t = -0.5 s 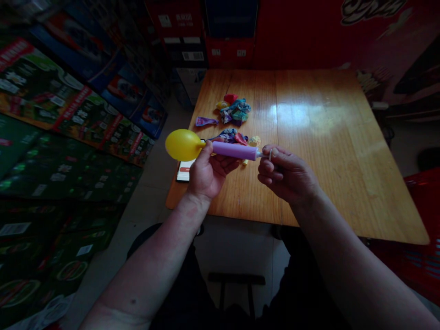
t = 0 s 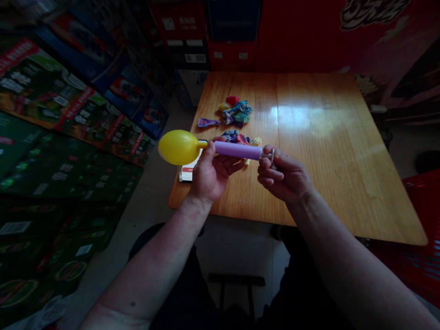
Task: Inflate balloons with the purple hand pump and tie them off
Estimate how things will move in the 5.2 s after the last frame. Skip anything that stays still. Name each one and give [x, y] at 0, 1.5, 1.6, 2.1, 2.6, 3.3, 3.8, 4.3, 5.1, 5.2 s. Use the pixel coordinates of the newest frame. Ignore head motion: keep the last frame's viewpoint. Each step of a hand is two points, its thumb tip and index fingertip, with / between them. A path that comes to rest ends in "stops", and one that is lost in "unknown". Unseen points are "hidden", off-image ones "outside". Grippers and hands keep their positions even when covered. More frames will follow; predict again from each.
yellow balloon: [179, 148] [192, 145] [172, 139] [187, 144] [159, 138] [171, 144] [162, 141] [151, 140] [182, 147] [181, 151]
purple hand pump: [237, 150] [238, 151] [235, 150] [235, 155] [218, 142] [235, 155] [224, 147] [215, 143] [234, 154] [234, 154]
left hand: [212, 140]/[225, 136] [212, 140]/[226, 138] [210, 140]/[224, 138] [208, 141]/[223, 139] [192, 134]/[207, 131] [209, 142]/[222, 141] [197, 138]/[213, 134] [189, 134]/[206, 132] [213, 145]/[223, 145] [213, 145]/[223, 145]
right hand: [268, 151]/[267, 153] [266, 151]/[266, 155] [266, 149]/[265, 153] [268, 153]/[267, 156] [280, 142]/[280, 152] [268, 155]/[267, 156] [277, 148]/[278, 152] [283, 146]/[283, 149] [266, 155]/[266, 157] [264, 154]/[265, 157]

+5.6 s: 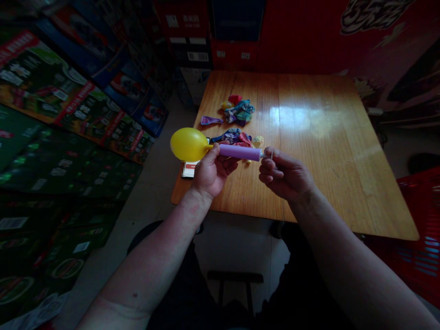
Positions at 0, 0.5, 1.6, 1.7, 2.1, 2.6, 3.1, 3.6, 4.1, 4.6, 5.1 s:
yellow balloon: [189, 145] [186, 146] [185, 146] [185, 147] [182, 148] [176, 152] [157, 241] outside outside outside [137, 308]
purple hand pump: [239, 152] [237, 153] [235, 152] [234, 153] [234, 155] [240, 168] [255, 245] [278, 302] [281, 313] [294, 268] [274, 190]
left hand: [218, 142]/[227, 143] [216, 143]/[225, 144] [213, 144]/[223, 144] [212, 144]/[222, 144] [212, 145]/[222, 146] [218, 159]/[225, 157] [234, 268]/[240, 244] outside/[258, 313] outside [199, 310]/[200, 303] [205, 307]/[205, 297]
right hand: [268, 151]/[269, 154] [267, 152]/[266, 155] [264, 153]/[262, 153] [264, 153]/[262, 154] [264, 156]/[262, 157] [270, 176]/[269, 177] [295, 289]/[286, 272] outside outside outside/[323, 295] [289, 204]/[287, 201]

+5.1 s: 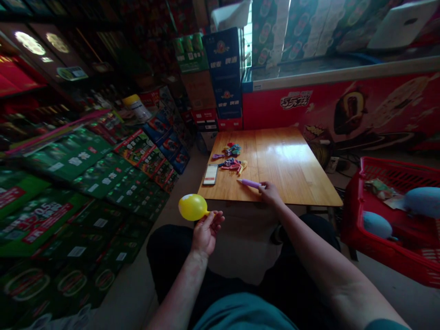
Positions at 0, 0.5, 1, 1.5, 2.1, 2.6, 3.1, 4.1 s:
yellow balloon: [192, 207] [198, 201] [209, 200] [206, 203] [204, 215] [211, 211] [217, 208] [203, 221]
purple hand pump: [252, 184] [240, 181] stops
left hand: [215, 213]/[215, 213] [220, 204]/[220, 205] [230, 208]/[230, 205] [228, 211]/[228, 209] [217, 219]/[224, 224] [220, 205]/[223, 197] [220, 199]/[225, 197] [205, 208]/[208, 209]
right hand: [256, 186]/[257, 187] [249, 182]/[248, 177] [231, 207]/[230, 213] [225, 213]/[228, 216] [216, 216]/[221, 221] [215, 206]/[213, 207] [222, 196]/[226, 202] [231, 172]/[229, 172]

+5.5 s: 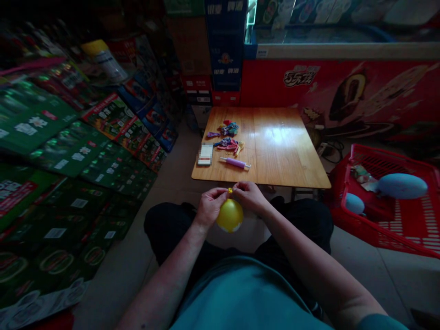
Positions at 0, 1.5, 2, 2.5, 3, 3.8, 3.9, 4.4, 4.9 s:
yellow balloon: [230, 215] [247, 249] [241, 250] [238, 248] [238, 244] [240, 248] stops
left hand: [230, 192]/[230, 192] [252, 224]/[246, 216] [238, 225]/[233, 218] [247, 226]/[240, 220] [243, 220]/[236, 213] [248, 227]/[242, 219] [247, 227]/[236, 219] [248, 225]/[242, 218] [245, 223]/[239, 216]
right hand: [231, 192]/[234, 194] [251, 225]/[252, 231] [251, 210]/[258, 215] [237, 218]/[237, 222] [251, 214]/[255, 220] [243, 218]/[239, 217] [242, 221]/[238, 219] [254, 216]/[258, 225] [251, 217]/[250, 216]

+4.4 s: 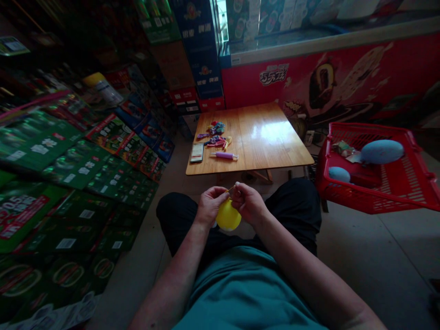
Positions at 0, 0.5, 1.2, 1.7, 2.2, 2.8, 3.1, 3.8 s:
yellow balloon: [228, 215] [228, 216] [227, 217] [227, 218] [226, 220] [235, 206] [252, 185] [348, 168]
left hand: [231, 194]/[227, 192] [228, 193]/[224, 190] [231, 198]/[225, 197] [230, 199]/[226, 194] [229, 200]/[231, 198] [236, 193]/[232, 189] [245, 189]/[238, 179] [346, 173]/[340, 161]
right hand: [234, 184]/[239, 192] [235, 190]/[233, 188] [229, 194]/[229, 194] [226, 196]/[226, 196] [223, 199]/[220, 203] [236, 193]/[235, 193] [266, 173]/[266, 176] [377, 167]/[372, 170]

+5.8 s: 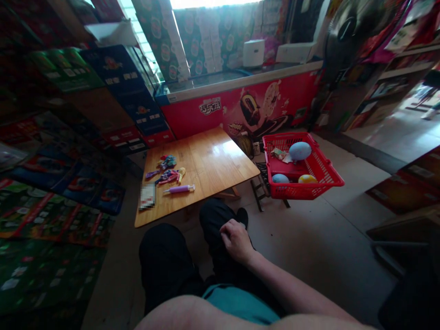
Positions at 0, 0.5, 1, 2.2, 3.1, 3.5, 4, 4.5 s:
right hand: [224, 234]/[220, 235] [224, 233]/[220, 234] [227, 226]/[227, 227] [176, 171]/[177, 175] [173, 169]/[174, 172] [166, 172]/[168, 175] stops

